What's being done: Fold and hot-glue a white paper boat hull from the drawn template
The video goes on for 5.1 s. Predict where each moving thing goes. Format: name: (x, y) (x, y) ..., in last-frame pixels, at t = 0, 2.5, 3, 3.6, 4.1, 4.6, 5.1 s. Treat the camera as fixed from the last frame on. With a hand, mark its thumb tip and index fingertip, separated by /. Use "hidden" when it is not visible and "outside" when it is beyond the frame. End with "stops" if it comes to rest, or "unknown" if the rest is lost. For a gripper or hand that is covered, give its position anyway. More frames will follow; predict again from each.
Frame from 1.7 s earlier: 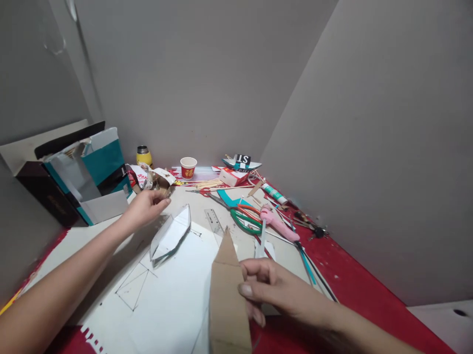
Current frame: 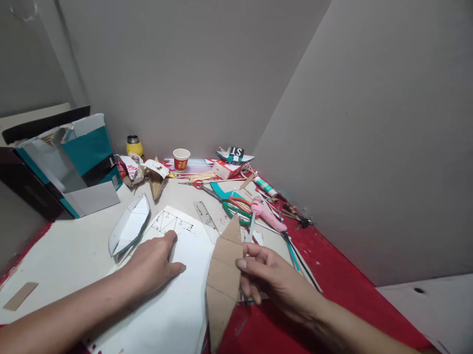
leaf-shaped brown cardboard template: (224, 278) (191, 255) (198, 201) (195, 196) (175, 197) stops
blank white paper sheet: (181, 290) hidden hidden (170, 251) (173, 254) (170, 254) (169, 249)
clear plastic ruler: (206, 219) (206, 219) (206, 219) (206, 219) (227, 224) (197, 261) (188, 264)
right hand: (233, 260)/(235, 264) (199, 248)/(196, 220) (214, 210)/(209, 195) (211, 222)/(201, 196) (237, 223)/(220, 197) (191, 257)/(193, 222) (185, 252)/(188, 220)

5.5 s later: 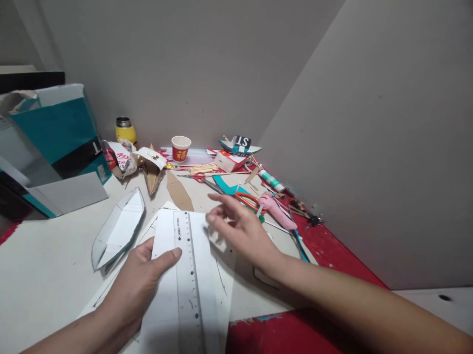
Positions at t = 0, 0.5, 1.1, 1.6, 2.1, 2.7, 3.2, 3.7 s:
blank white paper sheet: (177, 280) (179, 282) (173, 291) (175, 289) (176, 290) (179, 293) (179, 299) (175, 305)
clear plastic ruler: (188, 275) (193, 277) (191, 300) (204, 290) (208, 288) (219, 262) (234, 267) (236, 271)
left hand: (185, 247)/(184, 233) (185, 248)/(183, 231) (176, 243)/(177, 231) (178, 243)/(175, 228) (180, 251)/(181, 234) (180, 259)/(185, 237) (181, 256)/(184, 230) (183, 260)/(183, 229)
right hand: (205, 219)/(204, 201) (184, 223)/(188, 223) (183, 233)/(182, 226) (191, 229)/(190, 238) (197, 221)/(194, 231) (219, 202)/(210, 202) (200, 220)/(190, 214) (204, 227)/(210, 242)

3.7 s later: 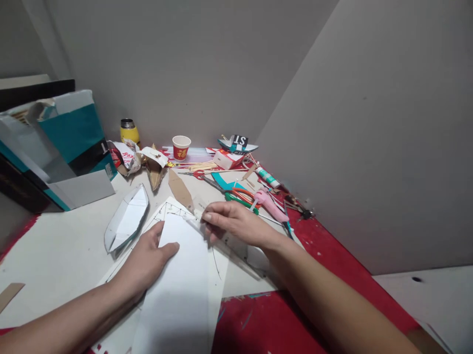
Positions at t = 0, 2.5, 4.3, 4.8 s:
blank white paper sheet: (177, 280) (83, 220) hidden (102, 223)
clear plastic ruler: (225, 246) (208, 238) (184, 220) (196, 232)
left hand: (184, 244)/(183, 219) (100, 172)/(88, 162) unknown
right hand: (201, 214)/(207, 228) (194, 216)/(184, 199) (194, 226)/(182, 211) (190, 217)/(186, 210)

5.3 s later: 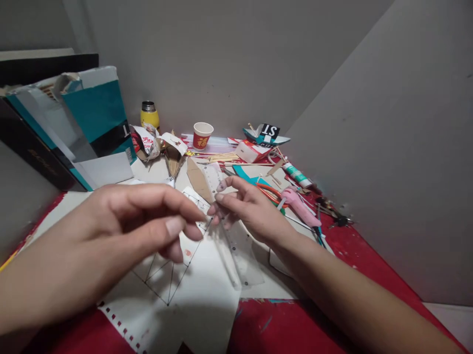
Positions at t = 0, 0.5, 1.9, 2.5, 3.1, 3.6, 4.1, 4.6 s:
clear plastic ruler: (225, 226) (197, 234) (226, 302) (228, 304) (235, 311) (237, 312) (235, 270) (234, 248)
pink hot glue gun: (299, 206) (299, 206) (295, 199) (339, 197) (330, 213) stops
red pencil: hidden hidden (289, 242) (289, 242) (289, 242) (284, 226) (416, 274) (289, 229)
right hand: (213, 195)/(218, 192) (227, 225)/(214, 218) (296, 209)/(295, 193) (347, 202)/(335, 207) (337, 216)/(332, 222) (287, 232)/(278, 225) (349, 229)/(336, 235) (248, 224)/(253, 215)

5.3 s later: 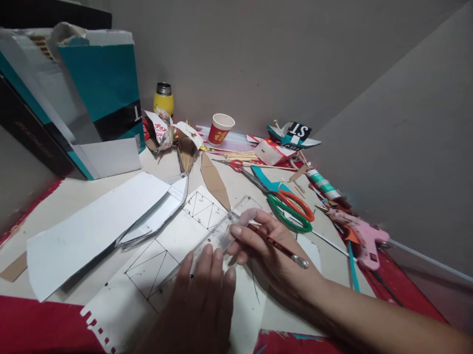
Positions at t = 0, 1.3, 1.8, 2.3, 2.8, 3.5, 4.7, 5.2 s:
clear plastic ruler: (207, 246) (205, 256) (198, 250) (186, 248) (188, 233) (189, 237) hidden hidden
red pencil: (275, 244) (277, 216) (253, 220) (260, 221) (247, 227) (250, 221) (271, 217) (272, 218)
left hand: (227, 310)/(230, 273) (259, 338)/(261, 315) (231, 313)/(227, 275) (231, 319)/(211, 265) (190, 269)/(197, 244) (187, 259)/(193, 238) unknown
right hand: (230, 229)/(238, 227) (238, 203)/(244, 206) (222, 211)/(228, 214) (234, 205)/(230, 205) (231, 212)/(224, 209) (235, 209)/(228, 207) (247, 201)/(240, 195) (248, 201)/(241, 195)

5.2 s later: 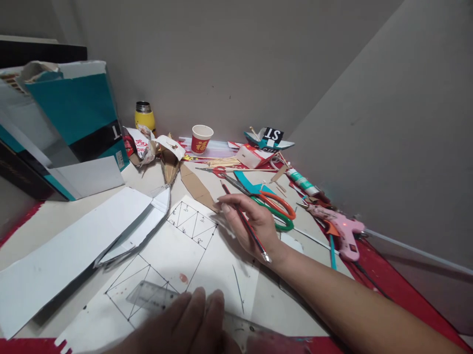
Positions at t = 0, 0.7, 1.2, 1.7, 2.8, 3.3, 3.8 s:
blank white paper sheet: (74, 252) (74, 252) (74, 252) (74, 252) (74, 252) (65, 255) (88, 168)
clear plastic ruler: hidden (186, 305) (190, 258) (179, 247) (194, 270) (206, 280) (199, 272)
red pencil: (246, 223) (246, 223) (245, 221) (244, 219) (212, 200) (155, 194) (249, 130)
right hand: (225, 209)/(218, 203) (225, 209)/(219, 203) (225, 208)/(219, 203) (224, 208)/(218, 202) (209, 195)/(207, 186) (135, 203)/(148, 195) (199, 132)/(220, 126)

